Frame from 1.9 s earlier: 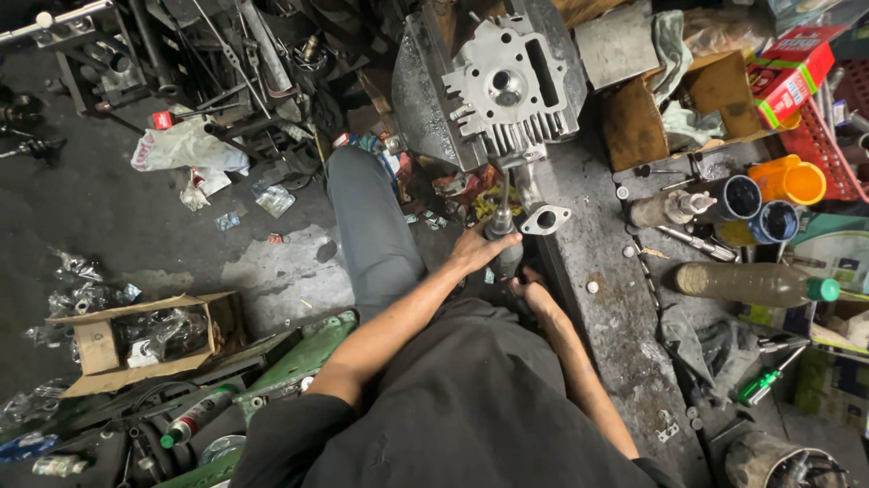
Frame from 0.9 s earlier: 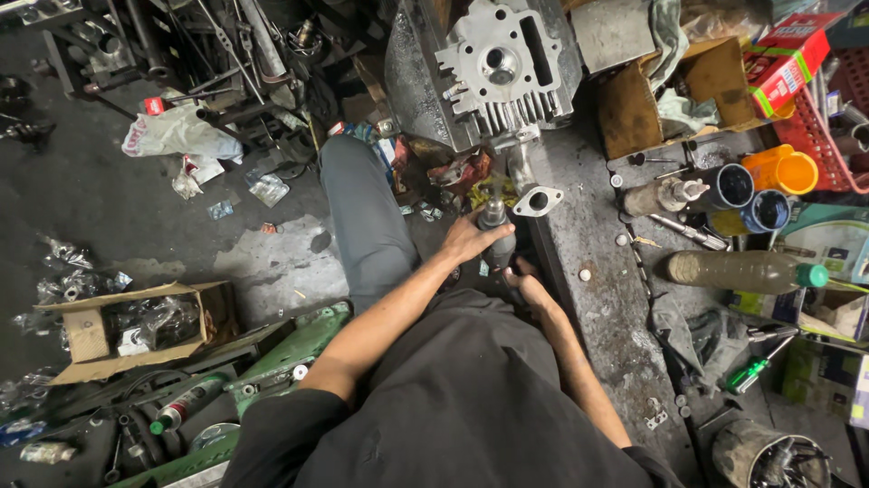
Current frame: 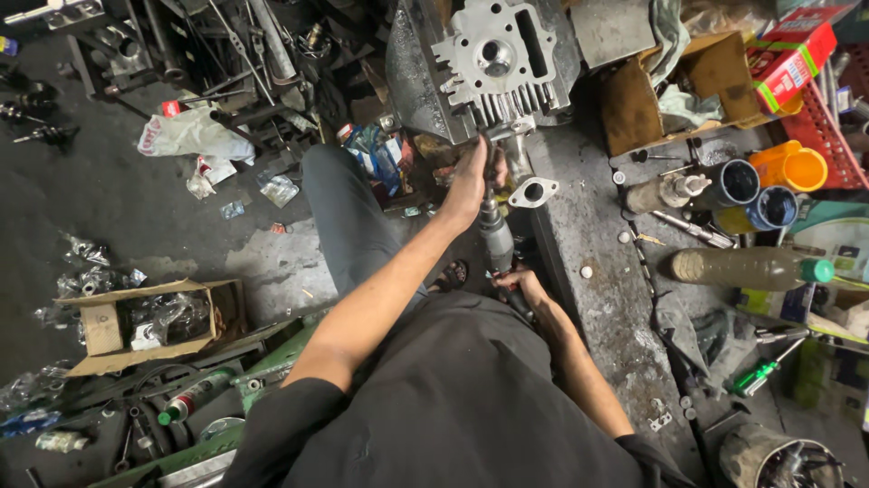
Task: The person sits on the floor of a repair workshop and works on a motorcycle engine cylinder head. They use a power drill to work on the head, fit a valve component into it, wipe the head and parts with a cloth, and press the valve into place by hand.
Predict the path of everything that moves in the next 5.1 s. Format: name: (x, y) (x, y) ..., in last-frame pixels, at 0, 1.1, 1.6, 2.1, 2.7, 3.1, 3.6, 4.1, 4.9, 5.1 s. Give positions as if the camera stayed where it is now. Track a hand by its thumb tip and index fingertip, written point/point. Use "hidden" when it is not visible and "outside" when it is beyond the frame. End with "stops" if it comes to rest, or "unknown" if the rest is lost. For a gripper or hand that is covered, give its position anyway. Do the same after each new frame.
left hand: (482, 136)/(499, 164) (474, 135)/(502, 158) (471, 130)/(499, 158) (474, 128)/(501, 157) (473, 133)/(503, 142) (475, 134)/(503, 148) (479, 129)/(503, 150) (483, 133)/(504, 146) (469, 126)/(492, 138) (471, 125)/(494, 135)
right hand: (490, 276)/(484, 272) (486, 286)/(482, 283) (491, 289)/(486, 287) (490, 288)/(482, 283) (493, 288)/(486, 290) (497, 289)/(491, 287) (498, 283)/(494, 279) (498, 285)/(490, 277) (485, 279)/(480, 279) (489, 281)/(482, 274)

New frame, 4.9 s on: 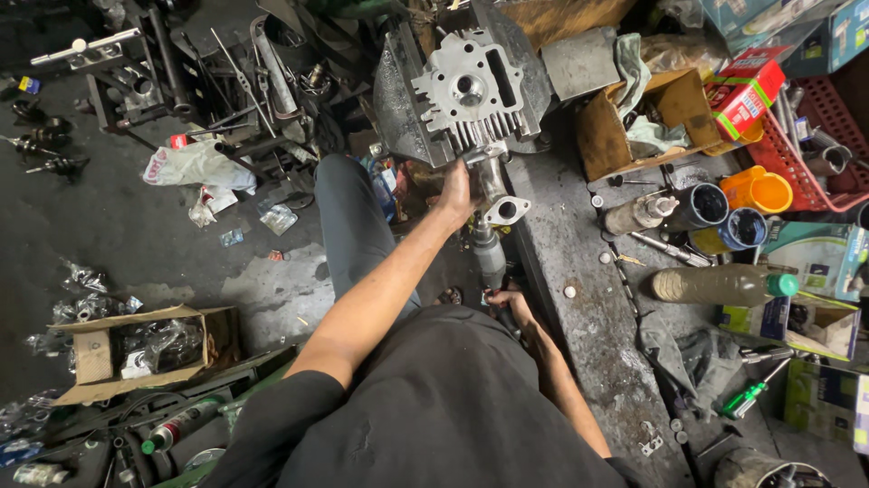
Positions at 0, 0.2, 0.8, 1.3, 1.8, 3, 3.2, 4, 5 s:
grey electric power drill: (489, 259) (489, 260) (491, 259) (484, 257) (479, 258) (458, 255) (459, 255) (453, 252) (455, 248)
left hand: (467, 149)/(488, 159) (469, 148)/(490, 157) (469, 149)/(494, 161) (456, 149)/(484, 170) (456, 172)/(475, 187) (466, 237)/(460, 224) (465, 234)/(460, 221) stops
right hand: (484, 292)/(480, 292) (488, 293)/(481, 287) (490, 294)/(484, 290) (482, 291)/(475, 288) (477, 293)/(472, 291) (438, 280)/(463, 263) (446, 277)/(453, 293) (458, 270)/(454, 275) (458, 272)/(457, 275)

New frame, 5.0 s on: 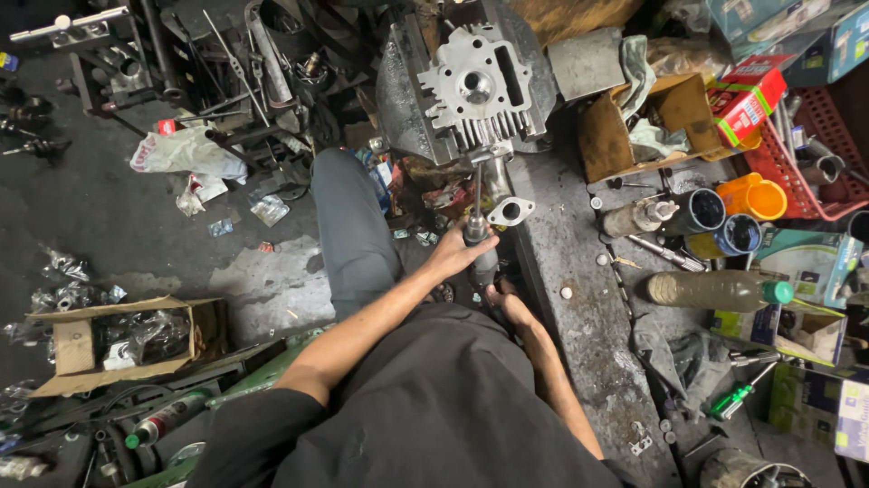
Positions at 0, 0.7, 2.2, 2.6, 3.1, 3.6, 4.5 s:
left hand: (497, 242)/(487, 228) (498, 223)/(492, 226) (484, 262)/(481, 235) (480, 260)/(477, 228) (487, 267)/(485, 235) (478, 267)/(478, 236) (481, 261)/(483, 231)
right hand: (484, 284)/(481, 286) (482, 280)/(479, 279) (487, 303)/(493, 290) (475, 300)/(476, 277) (485, 303)/(485, 291) (486, 306)/(484, 294) (475, 300)/(474, 287)

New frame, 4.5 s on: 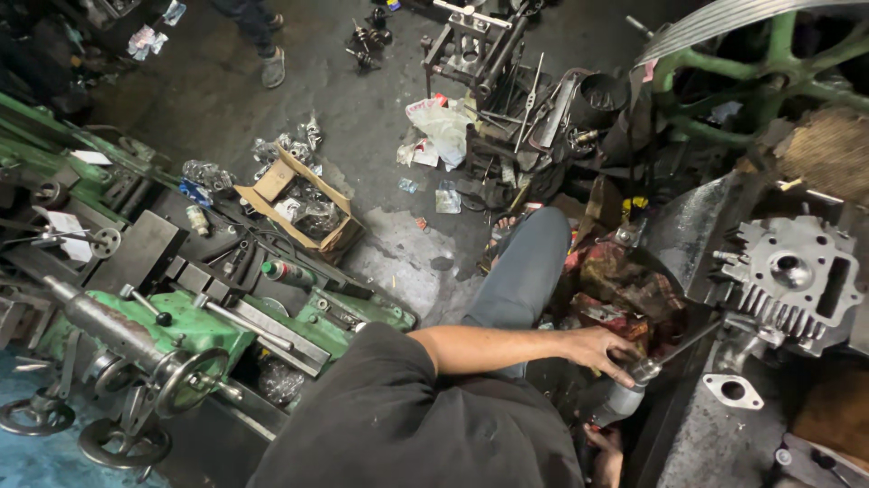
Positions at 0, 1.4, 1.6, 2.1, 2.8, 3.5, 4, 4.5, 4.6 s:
left hand: (627, 386)/(645, 364) (631, 389)/(659, 352) (632, 390)/(657, 361) (632, 396)/(646, 369) (632, 396)/(646, 372) (633, 394)/(656, 367) stops
right hand: (582, 413)/(587, 401) (585, 413)/(598, 407) (584, 420)/(597, 411) (590, 420)/(602, 409) (633, 425)/(614, 422) (621, 425)/(598, 420) (609, 420)/(615, 417) (604, 421)/(619, 421) (603, 422)/(613, 417)

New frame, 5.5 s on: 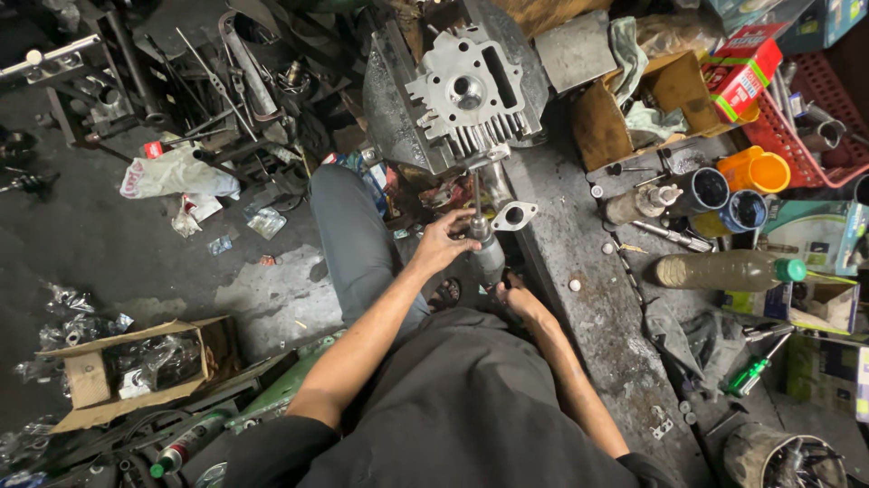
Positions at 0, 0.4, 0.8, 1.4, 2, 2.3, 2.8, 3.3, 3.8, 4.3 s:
grey electric power drill: (489, 256) (488, 255) (489, 257) (490, 257) (490, 256) (489, 256) (489, 258) (516, 308) (549, 281) (626, 273)
left hand: (480, 248)/(476, 212) (481, 248)/(476, 212) (481, 250)/(476, 214) (481, 250)/(476, 215) (481, 248)/(477, 212) (481, 249)/(476, 212) (490, 248)/(497, 227) (530, 299)/(537, 259) (494, 254)/(499, 246) (488, 221)/(486, 196)
right hand: (491, 278)/(495, 270) (493, 281)/(503, 265) (494, 284)/(498, 268) (494, 284)/(497, 272) (495, 283)/(497, 271) (494, 282)/(503, 266) (497, 284)/(511, 272) (509, 331)/(513, 302) (555, 316)/(561, 315) (639, 275)/(673, 271)

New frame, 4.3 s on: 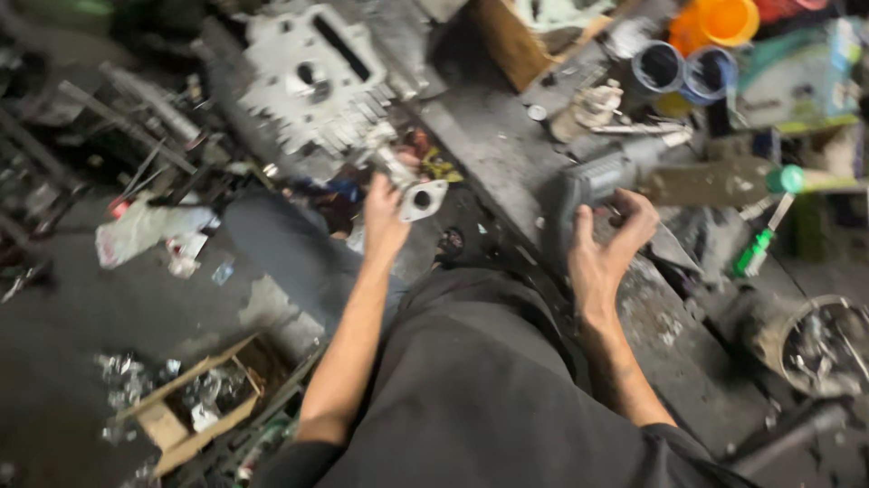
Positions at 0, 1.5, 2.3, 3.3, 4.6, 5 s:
grey electric power drill: (592, 186) (606, 147) stops
left hand: (418, 195)/(407, 170) (409, 127)/(422, 125) (392, 159)/(411, 163) (387, 154)/(402, 150) (407, 187)/(417, 176) (407, 187)/(416, 174)
right hand: (581, 208)/(614, 193) (410, 121)/(401, 118) (392, 146)/(389, 140) (386, 165)/(387, 159) (391, 161)/(387, 154) (386, 169)/(384, 162)

